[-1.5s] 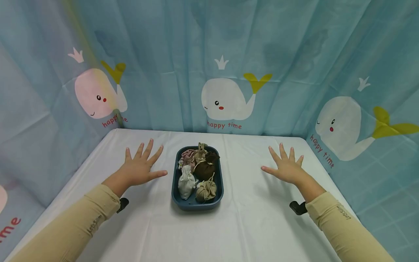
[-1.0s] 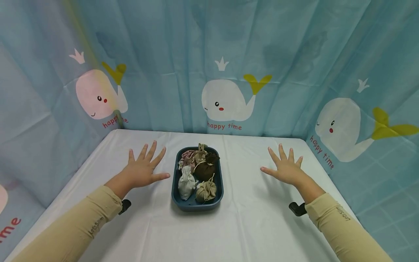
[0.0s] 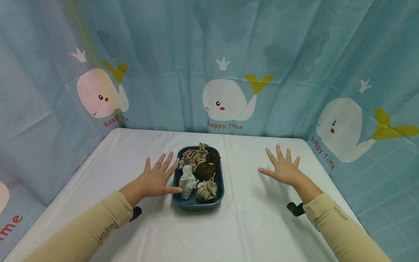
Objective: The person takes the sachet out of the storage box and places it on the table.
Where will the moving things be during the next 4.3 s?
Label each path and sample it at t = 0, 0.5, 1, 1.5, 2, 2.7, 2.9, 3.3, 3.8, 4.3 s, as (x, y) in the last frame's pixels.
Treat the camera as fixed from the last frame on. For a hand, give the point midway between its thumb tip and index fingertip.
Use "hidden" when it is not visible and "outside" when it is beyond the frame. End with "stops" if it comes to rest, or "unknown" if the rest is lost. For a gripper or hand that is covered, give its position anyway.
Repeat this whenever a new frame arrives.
left hand: (175, 175) (179, 181) (180, 185) stops

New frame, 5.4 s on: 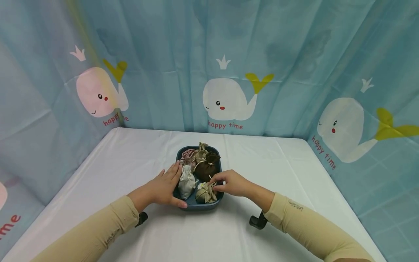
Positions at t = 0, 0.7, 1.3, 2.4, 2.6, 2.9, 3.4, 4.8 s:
beige drawstring sachet: (206, 192) (206, 192) (207, 193) (215, 175) (218, 172) (224, 164) (235, 157) (246, 156)
right hand: (206, 190) (204, 187) (204, 185) (215, 164) (219, 160) (226, 152) (237, 145) (249, 146)

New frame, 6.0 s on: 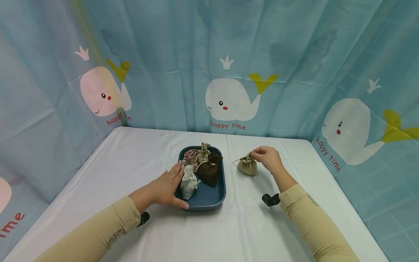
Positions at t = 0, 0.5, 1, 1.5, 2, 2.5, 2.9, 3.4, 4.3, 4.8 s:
right hand: (248, 154) (252, 150) (250, 146) (236, 143) (217, 146) (203, 149) (193, 153) (186, 161) (186, 170) (186, 170)

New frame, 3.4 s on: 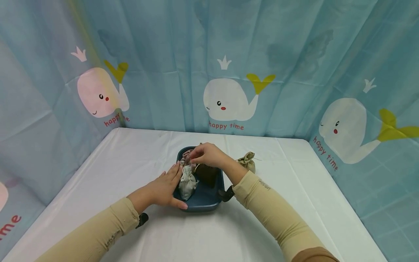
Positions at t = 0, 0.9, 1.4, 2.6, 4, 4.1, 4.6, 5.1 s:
white drawstring sachet: (187, 183) (187, 183) (187, 184) (188, 184) (194, 174) (196, 174) (199, 169) (206, 163)
right hand: (185, 161) (184, 170) (184, 170) (187, 174) (195, 166) (196, 164) (200, 160) (207, 152)

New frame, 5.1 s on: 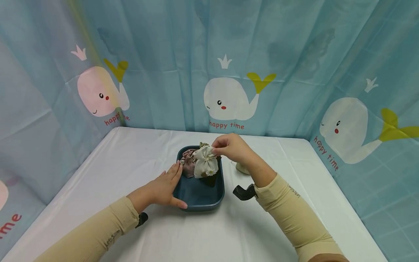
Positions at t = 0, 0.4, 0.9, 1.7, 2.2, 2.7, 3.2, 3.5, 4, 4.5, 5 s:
white drawstring sachet: (206, 162) (213, 156) (226, 151) (246, 145) (260, 143) (268, 144) (267, 150) (264, 153) (262, 159) stops
right hand: (207, 152) (217, 145) (231, 141) (254, 134) (268, 133) (276, 135) (273, 141) (270, 144) (265, 151) (266, 155) (267, 153)

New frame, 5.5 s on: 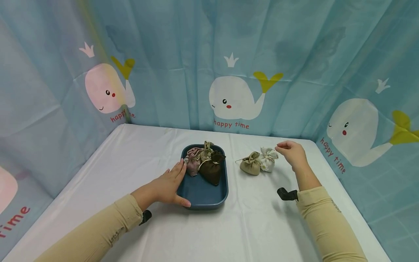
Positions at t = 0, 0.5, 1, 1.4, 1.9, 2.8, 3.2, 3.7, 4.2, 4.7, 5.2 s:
dark brown drawstring sachet: (211, 170) (211, 170) (211, 170) (211, 170) (211, 170) (211, 171) (210, 173) (211, 172) (211, 170) (214, 161) (220, 159)
right hand: (274, 147) (265, 141) (250, 140) (237, 144) (224, 149) (216, 159) (213, 162) (213, 162) (214, 158) (219, 152) (226, 148)

